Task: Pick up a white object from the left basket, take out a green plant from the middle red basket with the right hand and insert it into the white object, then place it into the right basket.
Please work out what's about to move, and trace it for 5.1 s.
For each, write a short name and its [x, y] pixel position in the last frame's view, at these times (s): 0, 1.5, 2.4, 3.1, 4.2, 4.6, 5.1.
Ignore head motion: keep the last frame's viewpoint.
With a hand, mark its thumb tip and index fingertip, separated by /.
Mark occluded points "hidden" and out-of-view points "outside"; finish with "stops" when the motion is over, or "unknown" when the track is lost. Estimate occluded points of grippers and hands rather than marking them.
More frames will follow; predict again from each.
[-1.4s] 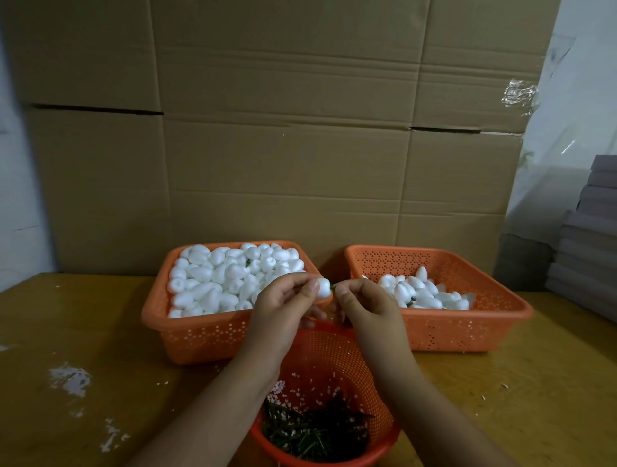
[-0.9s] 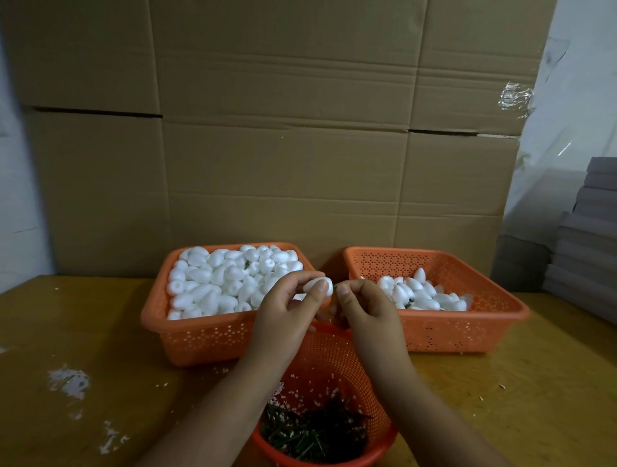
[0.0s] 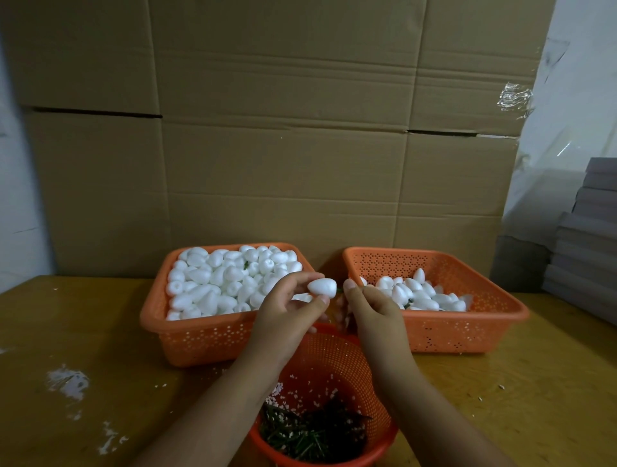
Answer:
white foam bud: [323, 288] [329, 294] [322, 284] [318, 292] [410, 266] hidden hidden
left hand: [325, 296]/[326, 275] [337, 299]/[336, 289] [328, 288]/[322, 278] [332, 300]/[335, 289] [300, 277]/[308, 265] [273, 288]/[267, 305] [280, 292]/[260, 313]
right hand: [346, 281]/[334, 311] [343, 282]/[341, 292] [342, 284]/[318, 295] [315, 293]/[303, 273] [401, 261]/[414, 246] [337, 298]/[328, 291] [286, 398]/[278, 371]

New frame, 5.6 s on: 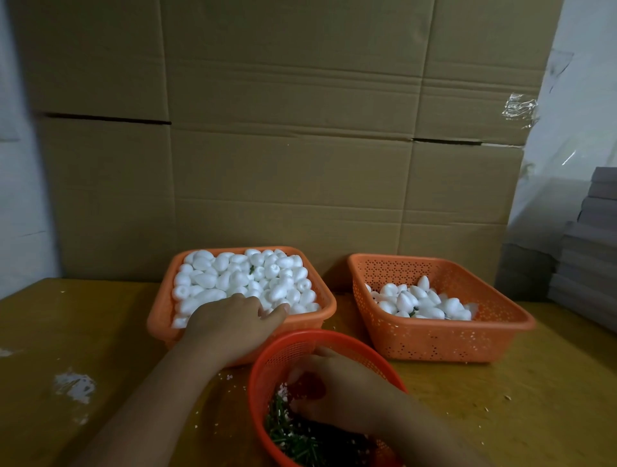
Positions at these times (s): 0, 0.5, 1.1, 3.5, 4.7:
white foam bud: hidden hidden [328, 322] [354, 344] [351, 317]
left hand: [287, 301]/[265, 319] [287, 299]/[259, 329] [330, 290]/[342, 307] [350, 344]/[369, 343] [364, 333]/[366, 302]
right hand: [291, 404]/[284, 378] [291, 402]/[284, 377] [292, 399]/[281, 371] [383, 385]/[367, 395] [295, 390]/[285, 359]

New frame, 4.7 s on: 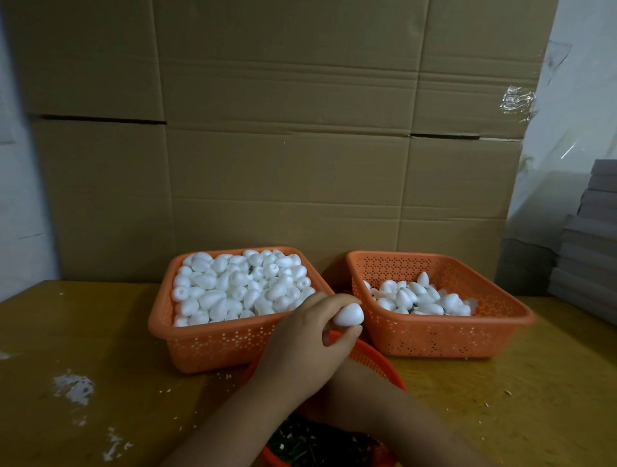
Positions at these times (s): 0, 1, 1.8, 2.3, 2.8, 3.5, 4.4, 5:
white foam bud: [348, 315] [344, 310] [348, 309] [345, 309] [341, 305] [335, 303] [328, 296] [330, 301]
left hand: [361, 330]/[364, 299] [356, 322]/[352, 301] [356, 323]/[351, 303] [356, 323]/[340, 307] [350, 319]/[350, 297] [349, 317]/[344, 300] [337, 306]/[333, 287] [341, 305]/[339, 295]
right hand: [294, 389]/[284, 358] [291, 392]/[281, 364] [292, 387]/[283, 366] [298, 388]/[287, 365] [292, 389]/[284, 365] [290, 386]/[276, 359] [289, 393]/[281, 368] [289, 425]/[280, 392]

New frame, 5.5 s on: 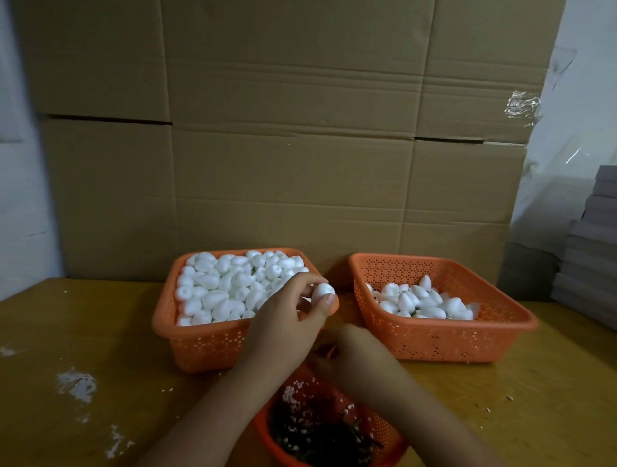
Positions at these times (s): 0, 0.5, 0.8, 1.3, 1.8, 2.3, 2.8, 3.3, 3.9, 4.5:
white foam bud: [323, 294] [320, 292] [319, 295] [321, 295] [322, 298] [320, 306] [337, 304] [339, 310] [335, 305] [332, 307]
small green stem: hidden [343, 291] [341, 293] [338, 290] [336, 295] hidden hidden hidden hidden [327, 308]
left hand: [335, 296]/[336, 283] [330, 291]/[334, 281] [330, 296]/[337, 287] [332, 292]/[335, 280] [331, 295]/[335, 288] [333, 306]/[337, 306] [351, 320]/[343, 291] [356, 322]/[348, 300] [347, 312]/[344, 300] [346, 314]/[341, 294]
right hand: [307, 352]/[299, 355] [355, 283]/[348, 284] [353, 286]/[346, 288] [353, 286]/[345, 290] [343, 293]/[335, 300] [339, 301]/[333, 314] [350, 291]/[346, 313] [352, 290]/[347, 324] [355, 285]/[349, 319] [338, 294]/[332, 283]

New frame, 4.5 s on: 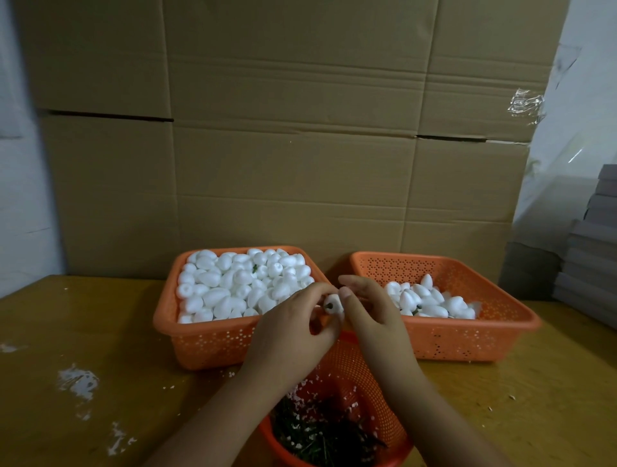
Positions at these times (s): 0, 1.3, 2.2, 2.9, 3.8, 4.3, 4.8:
white foam bud: [334, 305] [331, 294] [334, 293] [395, 266] hidden hidden hidden
small green stem: [329, 306] hidden [331, 284] hidden hidden hidden hidden
left hand: [348, 312]/[343, 292] [339, 301]/[332, 289] [339, 302]/[332, 292] [335, 300]/[337, 280] [279, 290]/[266, 317] [276, 288]/[267, 313] [284, 289]/[273, 304]
right hand: [340, 292]/[334, 281] [345, 294]/[329, 288] [354, 294]/[335, 296] [387, 267]/[390, 262] [296, 392]/[284, 379] [297, 403]/[285, 377] [297, 403]/[284, 377]

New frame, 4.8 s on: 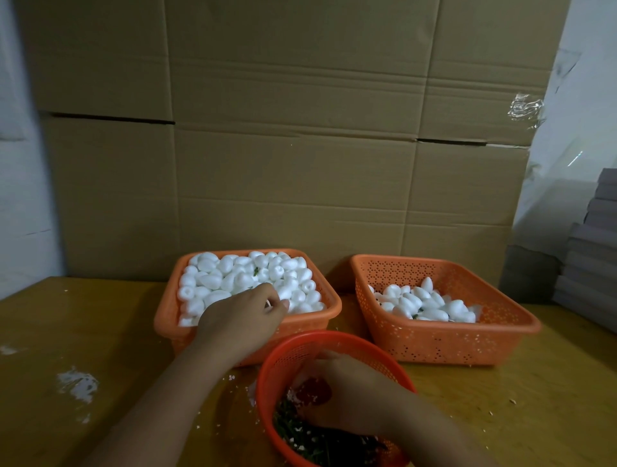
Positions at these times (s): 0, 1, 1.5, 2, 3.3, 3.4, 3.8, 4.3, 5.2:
white foam bud: hidden [324, 320] [329, 313] [346, 326] [341, 316] [340, 315] [345, 318] [338, 308] [333, 306]
left hand: [285, 292]/[274, 307] [343, 313]/[346, 315] [326, 310]/[345, 317] [360, 333]/[350, 314] [356, 324]/[345, 310] [353, 322]/[345, 309] [353, 319]/[346, 310] [336, 314]/[347, 299] [353, 315]/[335, 296]
right hand: [298, 407]/[285, 380] [291, 401]/[284, 388] [292, 399]/[285, 381] [290, 395]/[283, 367] [289, 397]/[280, 370] [289, 396]/[280, 370] [289, 398]/[280, 374] [288, 399]/[282, 382] [290, 399]/[286, 386]

